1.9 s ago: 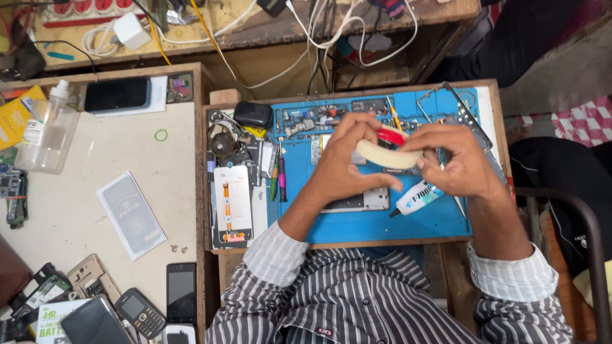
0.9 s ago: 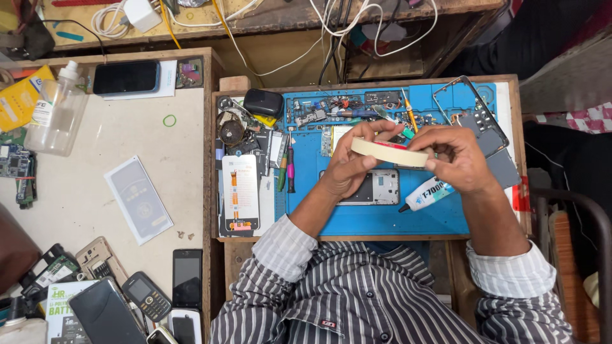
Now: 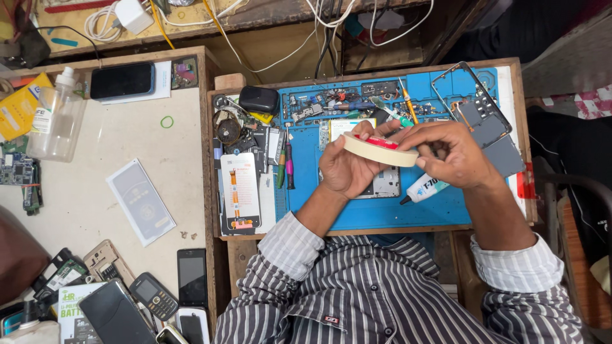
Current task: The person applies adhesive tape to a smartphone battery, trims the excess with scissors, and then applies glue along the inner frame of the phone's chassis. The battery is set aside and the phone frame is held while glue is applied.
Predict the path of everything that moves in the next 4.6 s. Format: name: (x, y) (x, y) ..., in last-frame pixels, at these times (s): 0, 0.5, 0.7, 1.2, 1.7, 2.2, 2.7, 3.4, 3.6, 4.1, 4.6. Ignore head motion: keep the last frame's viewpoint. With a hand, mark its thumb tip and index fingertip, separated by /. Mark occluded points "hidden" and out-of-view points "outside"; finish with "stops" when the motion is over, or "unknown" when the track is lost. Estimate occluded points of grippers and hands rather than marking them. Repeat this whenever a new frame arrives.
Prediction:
masking tape roll with red core: (381, 150) (383, 138) (378, 141) (379, 143) (373, 144) (381, 137) (383, 137) (380, 145) (382, 146) (379, 142) (386, 139)
left hand: (340, 138)/(364, 139) (398, 147)/(373, 126) (363, 134)/(359, 126) (359, 143)/(358, 105) (329, 122)/(384, 123) (363, 133)/(372, 107) (358, 139)/(360, 107) (339, 122)/(407, 142) (340, 121)/(402, 132) (342, 126)/(389, 126) (343, 124)/(369, 107)

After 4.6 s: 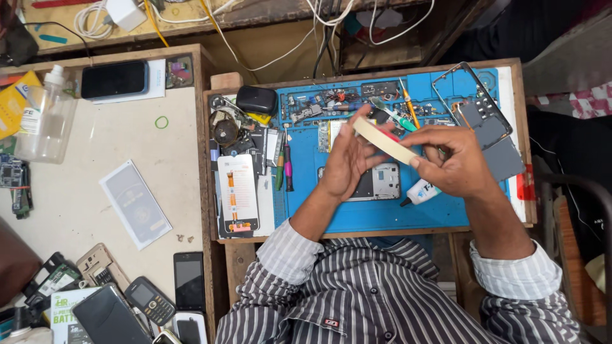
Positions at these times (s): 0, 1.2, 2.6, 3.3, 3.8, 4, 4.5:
masking tape roll with red core: (386, 140) (387, 140) (435, 132) stops
left hand: (343, 126)/(369, 108) (381, 141)/(371, 100) (402, 153)/(405, 139) (399, 149)/(402, 138) (407, 158)/(402, 145) (404, 154)/(399, 143) (406, 163)/(407, 147)
right hand: (414, 162)/(402, 142) (400, 178)/(401, 150) (403, 167)/(422, 146) (402, 162)/(419, 141) (408, 161)/(419, 143) (409, 159)/(416, 142) (411, 163)/(423, 144)

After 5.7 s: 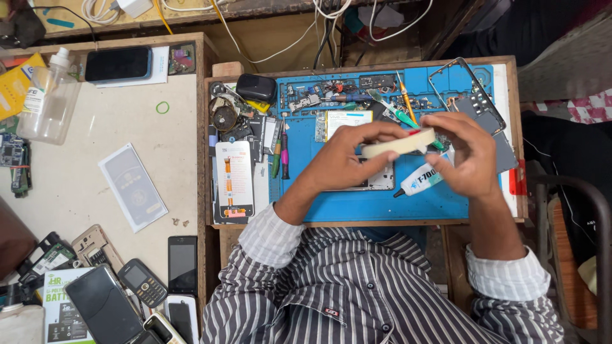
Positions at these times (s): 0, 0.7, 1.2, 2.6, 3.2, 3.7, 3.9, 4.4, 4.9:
masking tape roll with red core: (399, 144) (376, 108) (384, 126) (363, 122) (366, 121) (350, 132) (348, 132) (352, 136) (107, 182)
strip of masking tape: hidden hidden (414, 142) (404, 148) (409, 141) (399, 149) (397, 152) (381, 165) (451, 139)
left hand: (391, 157)/(405, 134) (396, 143)/(395, 110) (384, 145)/(395, 120) (378, 138)/(373, 126) (374, 141)/(372, 130) (361, 152)/(351, 142) (359, 155)/(347, 146) (353, 155)/(344, 154) (133, 202)/(123, 201)
right hand: (428, 156)/(431, 121) (421, 158)/(428, 159) (438, 134)/(444, 133) (428, 159)/(438, 159) (442, 139)/(449, 144) (437, 161)/(437, 161) (422, 173)/(425, 171) (411, 182)/(423, 182) (440, 129)/(450, 132)

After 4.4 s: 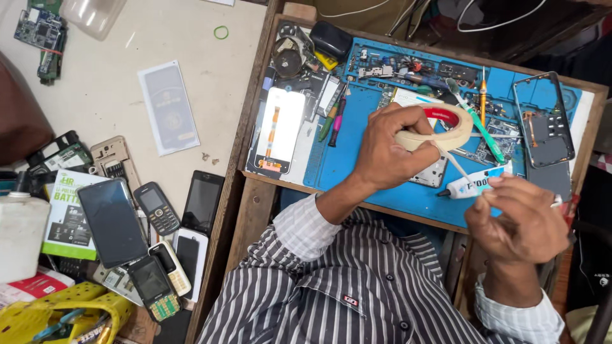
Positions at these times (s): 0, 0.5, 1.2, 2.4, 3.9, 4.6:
masking tape roll with red core: (432, 127) (165, 95) (125, 178) (148, 183) stops
strip of masking tape: (457, 166) (535, 161) (455, 112) (480, 124) (450, 172) (442, 177)
phone display panel with orange flex cable: (279, 131) (279, 131) (279, 131) (276, 130) (415, 147) (414, 149)
left hand: (430, 147)/(419, 143) (193, 126)/(184, 122) (168, 174)/(137, 162) (294, 143)/(255, 113) (425, 163)/(397, 121) (407, 157)/(396, 123)
right hand: (483, 193)/(495, 197) (527, 148)/(536, 154) (471, 130)/(486, 126) (493, 144)/(508, 142) (430, 185)/(457, 167) (413, 198)/(446, 170)

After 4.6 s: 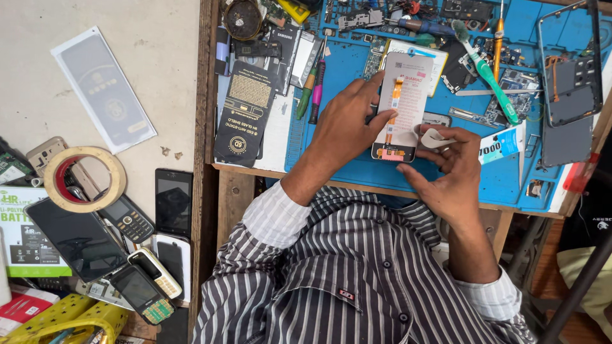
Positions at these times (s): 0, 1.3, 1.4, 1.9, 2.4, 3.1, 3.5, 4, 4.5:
strip of masking tape: (435, 139) (448, 135) (447, 130) (456, 116) (439, 139) (402, 146) (402, 150) stops
left hand: (394, 116)/(381, 70) (423, 149)/(413, 109) (438, 164)/(425, 118) (451, 145)/(438, 98) (418, 141)/(419, 132) (377, 140)/(377, 128) (380, 146)/(379, 139) (377, 143)/(375, 133) (387, 163)/(387, 131)
right hand: (401, 164)/(441, 131) (461, 162)/(458, 130) (467, 161)/(464, 128) (473, 168)/(465, 132) (454, 153)/(469, 149) (421, 151)/(429, 151) (423, 149)/(433, 156) (425, 152)/(432, 156) (412, 157)/(419, 158)

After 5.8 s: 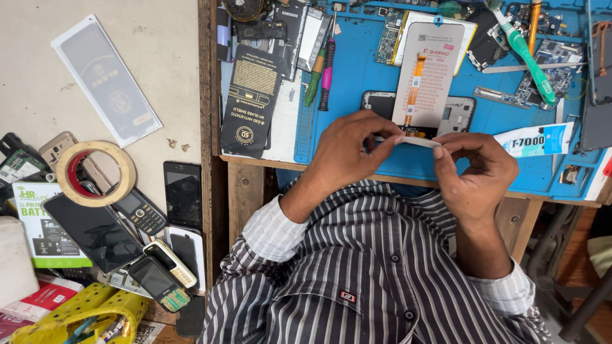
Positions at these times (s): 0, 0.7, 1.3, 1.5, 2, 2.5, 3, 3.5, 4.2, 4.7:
left hand: (400, 143)/(399, 134) (393, 137)/(388, 124) (392, 138)/(377, 116) (393, 139)/(377, 115) (393, 138)/(378, 112) (427, 150)/(395, 139) (405, 137)/(393, 138) (400, 135)/(387, 138) (411, 138)/(382, 118) (398, 129)/(379, 127)

